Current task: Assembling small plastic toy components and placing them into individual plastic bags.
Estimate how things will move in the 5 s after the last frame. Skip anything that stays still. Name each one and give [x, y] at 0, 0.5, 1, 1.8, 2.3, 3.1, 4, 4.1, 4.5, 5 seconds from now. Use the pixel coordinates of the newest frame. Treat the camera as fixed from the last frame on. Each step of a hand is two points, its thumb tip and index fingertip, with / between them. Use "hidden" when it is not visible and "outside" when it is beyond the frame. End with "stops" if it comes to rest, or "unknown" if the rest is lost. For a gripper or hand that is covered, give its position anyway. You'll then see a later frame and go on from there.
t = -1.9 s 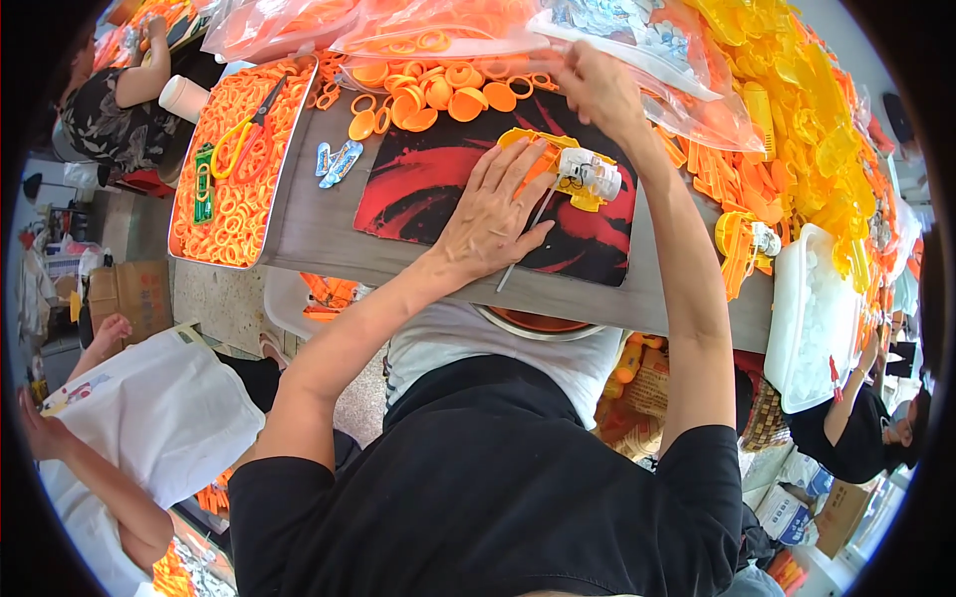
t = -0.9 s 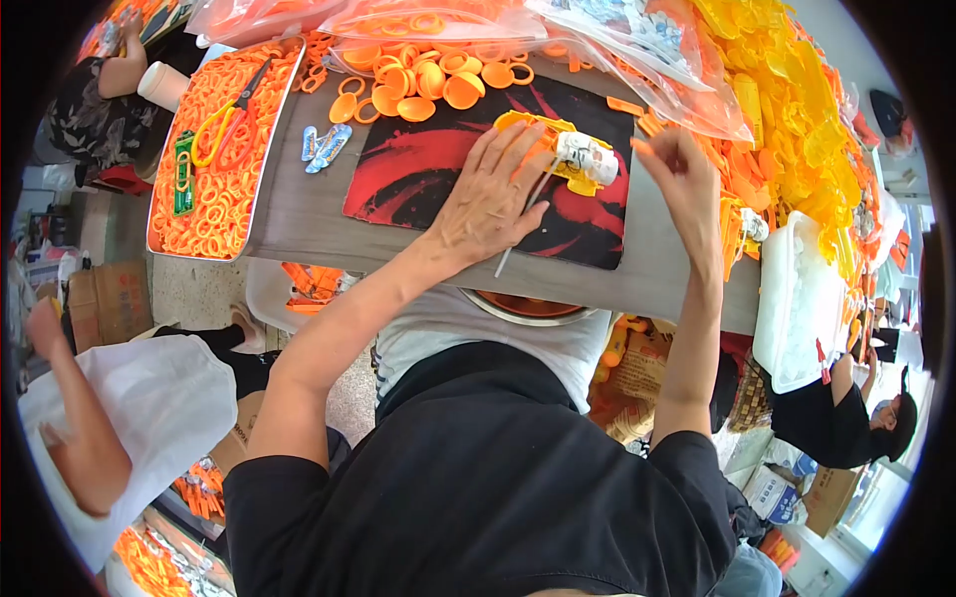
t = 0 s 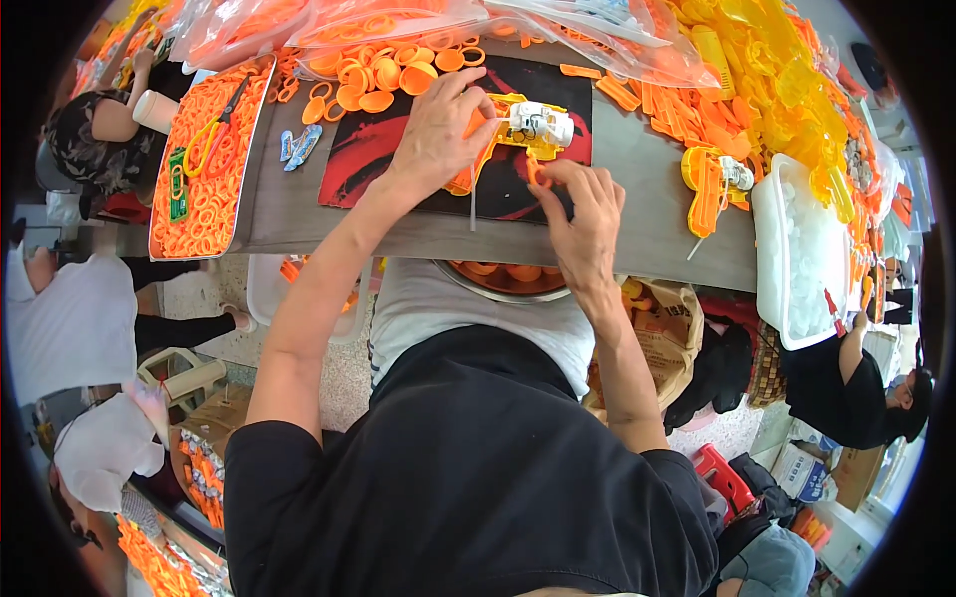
yellow and orange toy gun assembly: [505, 127] [506, 122] [510, 124] [646, 112] [647, 118] [660, 114] stops
small orange trigger piece: [533, 170] [500, 149] [501, 145] hidden hidden hidden hidden hidden hidden hidden
yellow toy gun shell half: hidden hidden hidden outside outside [467, 125] [493, 110] stops
left hand: [495, 125]/[483, 112] [506, 129]/[487, 109] [514, 133]/[493, 109] [553, 124]/[553, 75] outside [555, 176]/[549, 149] [357, 272]/[337, 256] [362, 267]/[337, 251] [293, 273]/[275, 264] [244, 288]/[251, 278]
right hand: [534, 192]/[543, 176] [504, 164]/[511, 146] [515, 187]/[515, 149] [636, 94]/[663, 80] [645, 104]/[661, 96] [616, 112]/[613, 96] [592, 145]/[597, 125] [592, 146]/[597, 128] [598, 145]/[598, 131] [487, 225]/[464, 207]

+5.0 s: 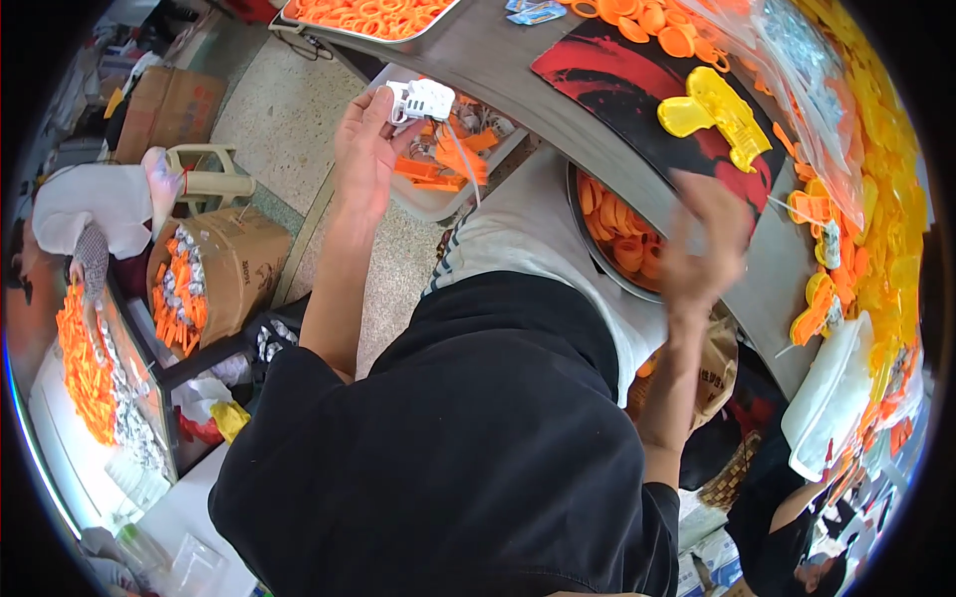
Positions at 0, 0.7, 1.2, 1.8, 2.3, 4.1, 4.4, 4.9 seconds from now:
yellow toy gun shell half: [717, 110] [717, 110] [717, 110] [728, 129] [745, 136] [732, 131] stops
white pump motor with wired orange battery box: [421, 101] [688, 242] [828, 307] [734, 204] [737, 202] [727, 203] [754, 162] [765, 147]
left hand: [382, 94]/[391, 91] [634, 221]/[641, 180] [701, 99]/[714, 71] [718, 119]/[736, 103] [732, 122]/[750, 112] [717, 139]/[709, 131] [713, 134]/[710, 128] [746, 160]/[756, 126]
right hand: [683, 200]/[685, 172] [771, 221]/[745, 209] [859, 265]/[847, 238] [736, 167]/[740, 169] [741, 168]/[750, 170] [762, 267]/[783, 261] [799, 217]/[813, 215] [816, 188]/[831, 182]

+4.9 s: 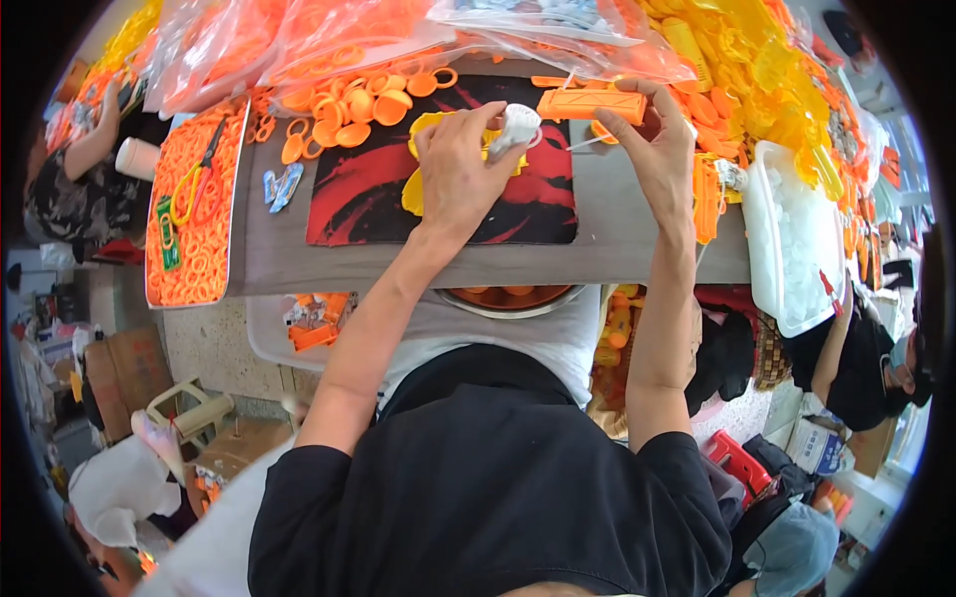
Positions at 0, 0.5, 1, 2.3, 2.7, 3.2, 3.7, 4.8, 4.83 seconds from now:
yellow toy gun shell half: [448, 137] [448, 137] [448, 137] [448, 137] [460, 131] [469, 137] [469, 146] [481, 148] [484, 148]
white pump motor with wired orange battery box: [526, 122] [512, 163] [524, 167] [524, 152] [469, 153] [462, 154] [456, 153] [509, 173] [512, 172]
left hand: [520, 149]/[505, 111] [452, 164]/[426, 131] [471, 189]/[461, 142] [451, 179]/[445, 138] [470, 180]/[465, 158] [462, 180]/[459, 157] [453, 175]/[449, 158] [473, 155]/[475, 135] [477, 155]/[479, 133]
right hand: [599, 110]/[616, 83] [480, 242]/[445, 220] [535, 181]/[540, 146] [558, 103]/[576, 95] [495, 137]/[488, 126] [493, 142]/[484, 129] [506, 148]/[497, 127] [501, 175]/[495, 143] [505, 184]/[494, 150]

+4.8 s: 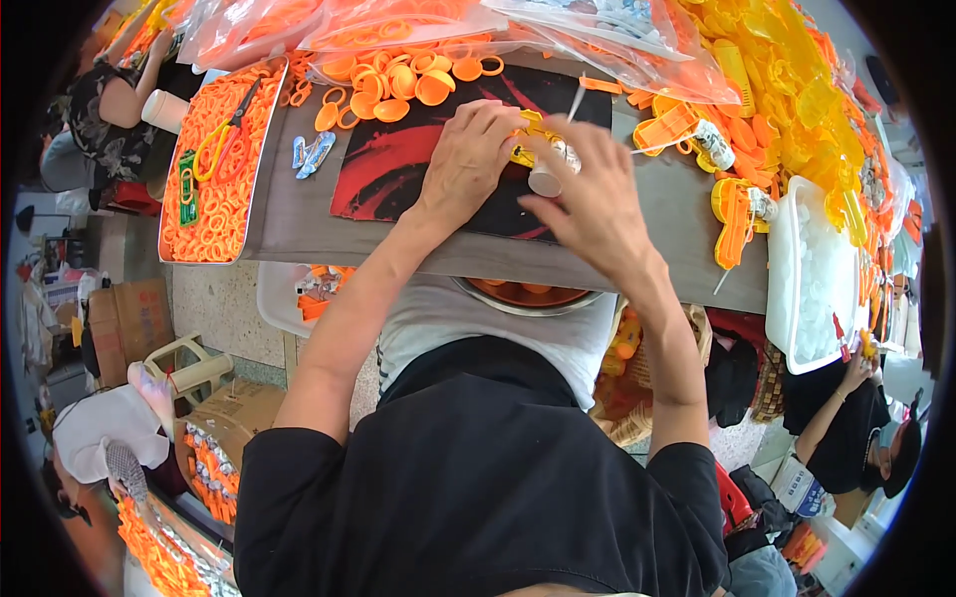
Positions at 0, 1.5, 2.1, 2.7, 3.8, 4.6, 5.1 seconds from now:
yellow toy gun shell half: [524, 142] [533, 159] [544, 153] [545, 158] [544, 148] [548, 149] [521, 142]
white pump motor with wired orange battery box: [548, 170] [541, 131] [546, 123] [542, 126] [547, 124] [564, 132] [537, 141]
left hand: [515, 147]/[521, 126] [536, 151]/[540, 110] [538, 146]/[542, 106] [534, 146]/[541, 110] [529, 136]/[553, 107] [542, 140]/[565, 116] [512, 116]/[510, 103]
right hand: [541, 181]/[535, 145] [535, 217]/[536, 207] [536, 167]/[539, 161] [543, 169]/[548, 153] [539, 170]/[592, 102] [545, 167]/[594, 110] [543, 188]/[549, 137]

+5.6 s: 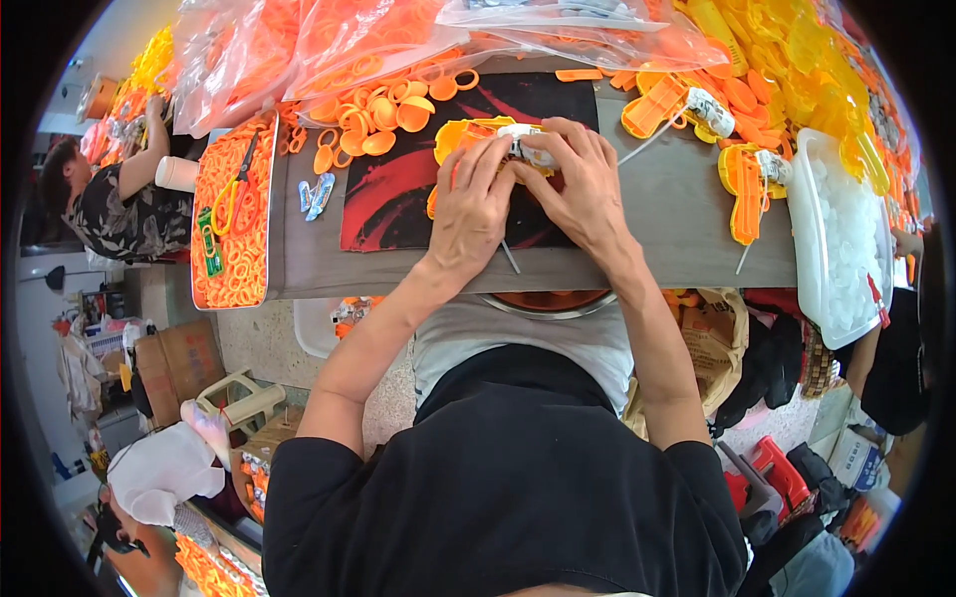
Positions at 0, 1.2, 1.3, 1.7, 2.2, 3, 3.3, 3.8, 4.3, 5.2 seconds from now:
yellow toy gun shell half: [485, 142] [500, 147] [496, 147] [501, 147] [502, 147] [497, 151] [494, 154] [501, 147] [505, 145] [583, 64]
white pump motor with wired orange battery box: [520, 143] [541, 153] [538, 153] [548, 154] [548, 150] [525, 148] [522, 152] [531, 144] [528, 141] [603, 65]
clear bag of blue-white pieces: [545, 12] outside outside outside outside stops
small orange trigger piece: hidden hidden hidden hidden [580, 55] [577, 170] [578, 197] [506, 173] [499, 177] hidden
left hand: [506, 184]/[509, 166] [515, 176]/[524, 141] [513, 176]/[523, 139] [519, 171]/[527, 138] [517, 172]/[527, 140] [496, 169]/[480, 148] [491, 160]/[478, 148] [501, 159]/[486, 139] [505, 162]/[481, 138] [588, 92]/[598, 49]
right hand: [525, 173]/[529, 140] [553, 2]/outside [558, 8]/outside [549, 50]/[541, 37] [579, 69]/[581, 60] [589, 193]/[575, 173] [575, 214]/[575, 194] [519, 203]/[510, 179] [515, 213]/[508, 188] [634, 103]/[657, 73]

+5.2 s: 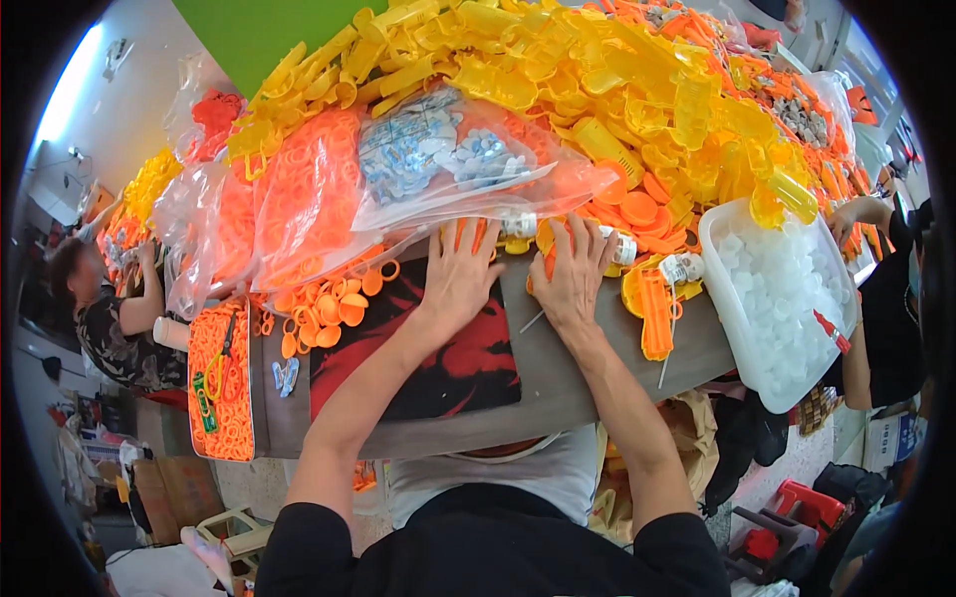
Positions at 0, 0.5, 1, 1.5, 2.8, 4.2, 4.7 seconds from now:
yellow toy gun shell half: [496, 82] [488, 85] [386, 290] [399, 347] stops
white pump motor with wired orange battery box: hidden hidden hidden hidden [290, 476] [285, 483] [318, 464]
left hand: [496, 259]/[497, 216] [475, 95]/[464, 100] [363, 246]/[360, 242] [374, 471]/[370, 469] [291, 483]/[289, 473] [284, 493]/[286, 479] [313, 462]/[313, 454]
right hand: [541, 256]/[556, 221] [531, 262]/[545, 227] [543, 246]/[555, 221] [566, 224]/[560, 208] [396, 456]/[372, 457] [353, 475]/[360, 459] [357, 493]/[350, 475]

